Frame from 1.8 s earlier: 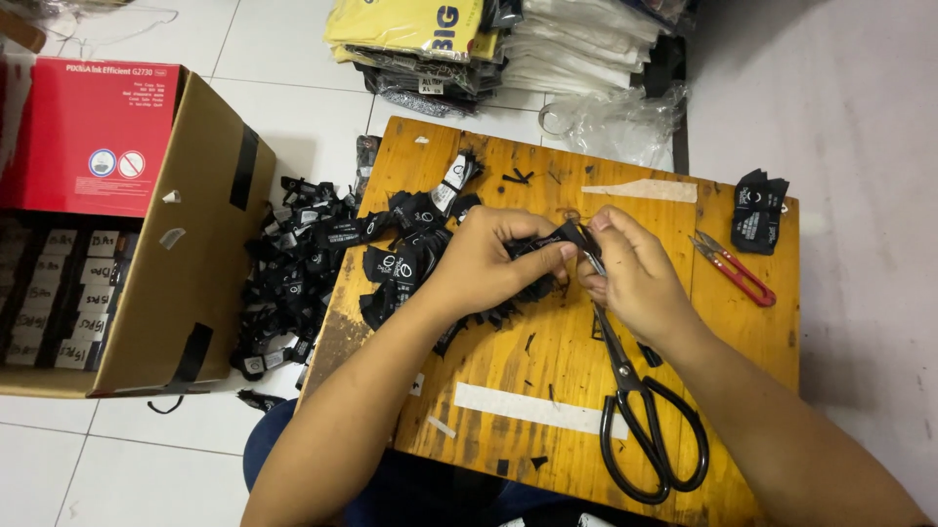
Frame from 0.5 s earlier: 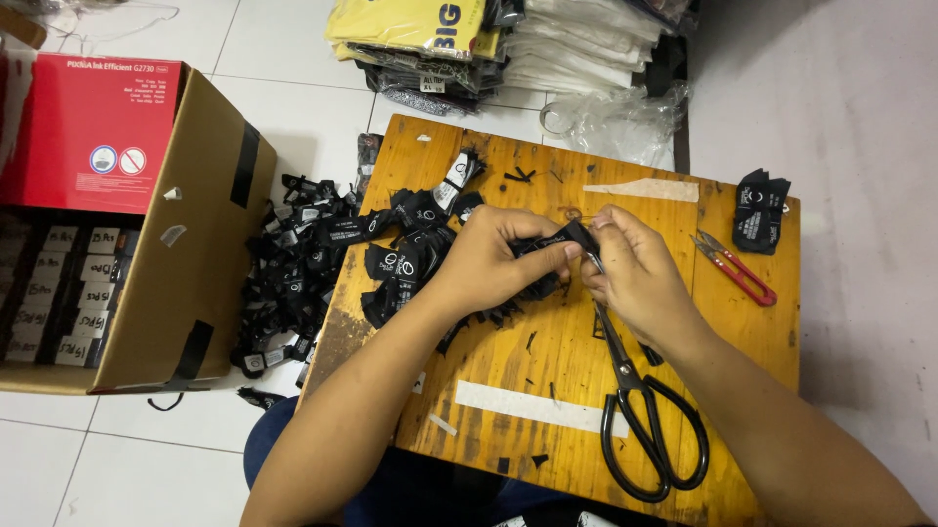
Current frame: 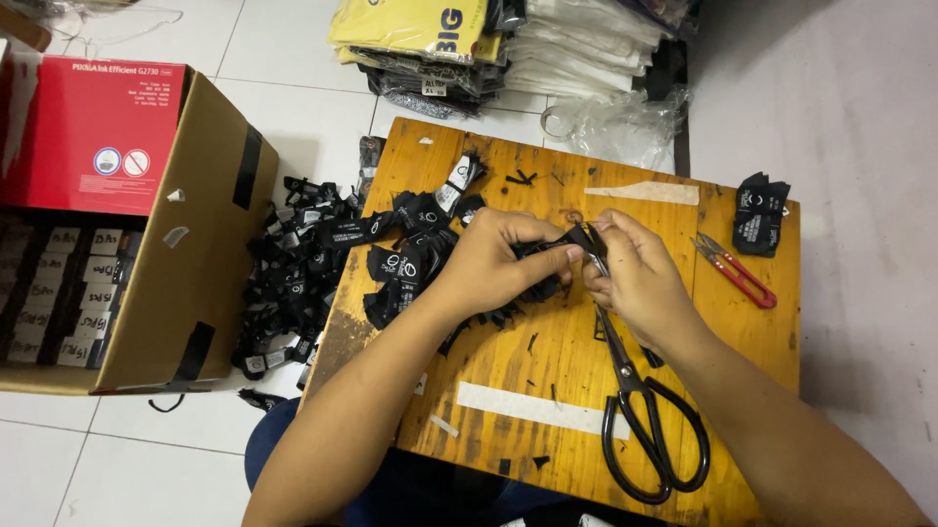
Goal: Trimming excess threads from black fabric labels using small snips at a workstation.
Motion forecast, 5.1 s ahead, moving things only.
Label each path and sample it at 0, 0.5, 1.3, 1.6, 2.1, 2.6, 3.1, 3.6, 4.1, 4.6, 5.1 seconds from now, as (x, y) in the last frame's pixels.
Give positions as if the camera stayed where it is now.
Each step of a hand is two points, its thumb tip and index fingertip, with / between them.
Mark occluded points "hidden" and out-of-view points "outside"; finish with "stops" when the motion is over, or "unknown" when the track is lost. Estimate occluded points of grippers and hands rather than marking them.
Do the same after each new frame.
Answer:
bundle of black fabric labels: (560, 244) (559, 246) (557, 247) (560, 247) (544, 234) (546, 235) (546, 237) (549, 239) (549, 240) (552, 242) (556, 244)
left hand: (581, 252)/(582, 258) (581, 255)/(582, 261) (580, 255)/(583, 260) (581, 254)/(581, 259) (570, 231)/(573, 240) (569, 234)/(573, 245) (569, 238)/(574, 249) (576, 240)/(577, 252) stops

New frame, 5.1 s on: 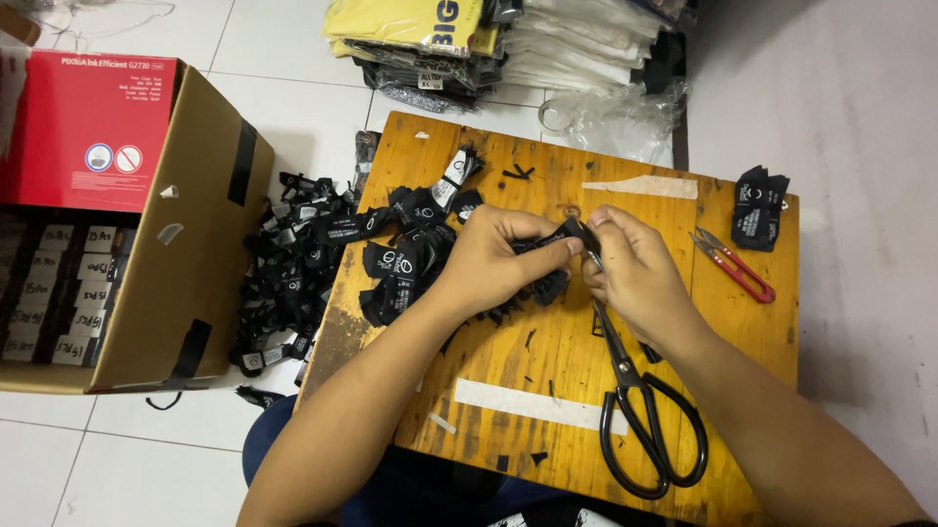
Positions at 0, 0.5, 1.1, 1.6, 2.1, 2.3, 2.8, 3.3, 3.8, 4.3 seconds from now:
bundle of black fabric labels: (553, 240) (552, 244) (553, 244) (547, 234) (538, 232) (543, 236) (540, 233) (537, 224) (526, 214) (534, 220)
small black thread snips: (595, 258) (595, 261) (597, 260) (637, 239) (631, 240) (625, 245) (643, 232) (627, 242) (570, 254) (561, 258)
left hand: (573, 242)/(578, 249) (576, 249)/(580, 253) (571, 249)/(578, 254) (576, 231)/(578, 241) (559, 200)/(565, 217) (553, 210)/(564, 221) (551, 201)/(561, 215) (538, 191)/(548, 206) (518, 166)/(532, 160) (529, 172)/(548, 178)
right hand: (597, 213)/(584, 248) (594, 217)/(583, 253) (597, 212)/(578, 248) (583, 221)/(583, 197) (583, 235)/(573, 226) (567, 246)/(569, 228) (601, 223)/(590, 224) (573, 241)/(573, 233) (587, 230)/(554, 273) (585, 235)/(557, 277)

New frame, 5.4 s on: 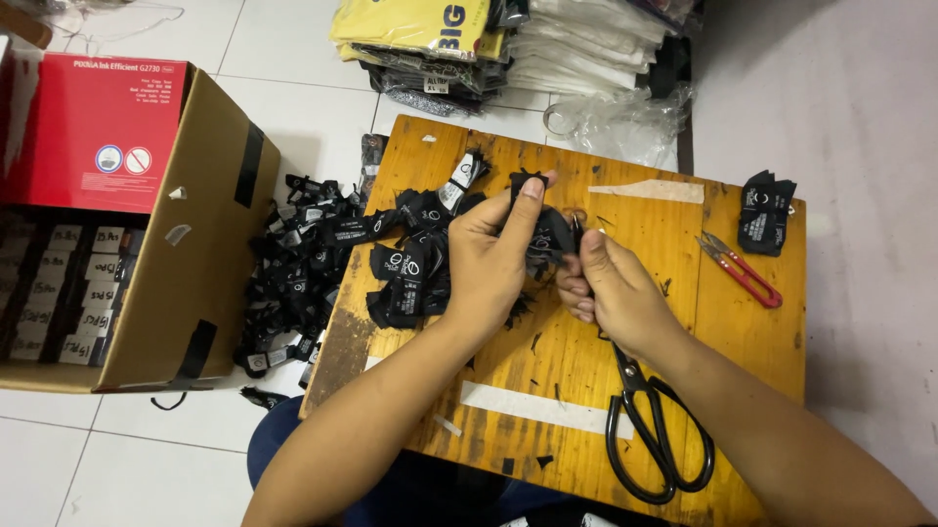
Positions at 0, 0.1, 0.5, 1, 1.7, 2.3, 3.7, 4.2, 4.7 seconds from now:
small black thread snips: (579, 246) (579, 246) (570, 261) (568, 259) (579, 247) (641, 246) (634, 254) stops
left hand: (543, 181)/(560, 184) (536, 181)/(557, 186) (537, 180)/(557, 183) (538, 178)/(555, 182) (538, 180)/(556, 182) (504, 181)/(550, 176) (525, 183)/(560, 181) stops
right hand: (595, 231)/(569, 276) (597, 229)/(569, 274) (591, 236)/(565, 281) (590, 235)/(567, 278) (596, 230)/(569, 274) (598, 243)/(586, 232) (578, 249)/(583, 237) (567, 254)/(580, 239) (572, 247)/(578, 216)

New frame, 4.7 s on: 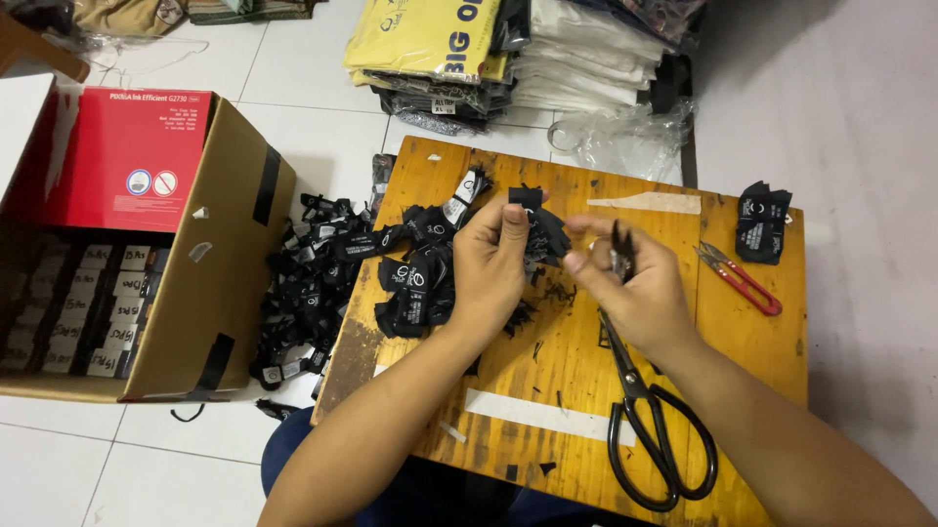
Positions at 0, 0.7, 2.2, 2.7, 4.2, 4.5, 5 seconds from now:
bundle of black fabric labels: (539, 227) (547, 235) (582, 239) (605, 241) (592, 235) (598, 240) (574, 228)
small black thread snips: (621, 258) (649, 252) (645, 258) (674, 242) (668, 235) (656, 241) (653, 235)
left hand: (512, 195)/(549, 189) (521, 187)/(546, 261) (575, 248)/(582, 278) (539, 209)/(582, 250) (590, 254)/(595, 248) (594, 257)/(605, 241) (576, 231)/(566, 216)
right hand: (566, 257)/(572, 228) (617, 235)/(590, 227) (574, 256)/(594, 217) (602, 227)/(613, 214) (611, 227)/(614, 214) (592, 236)/(598, 219) (605, 235)/(610, 230)

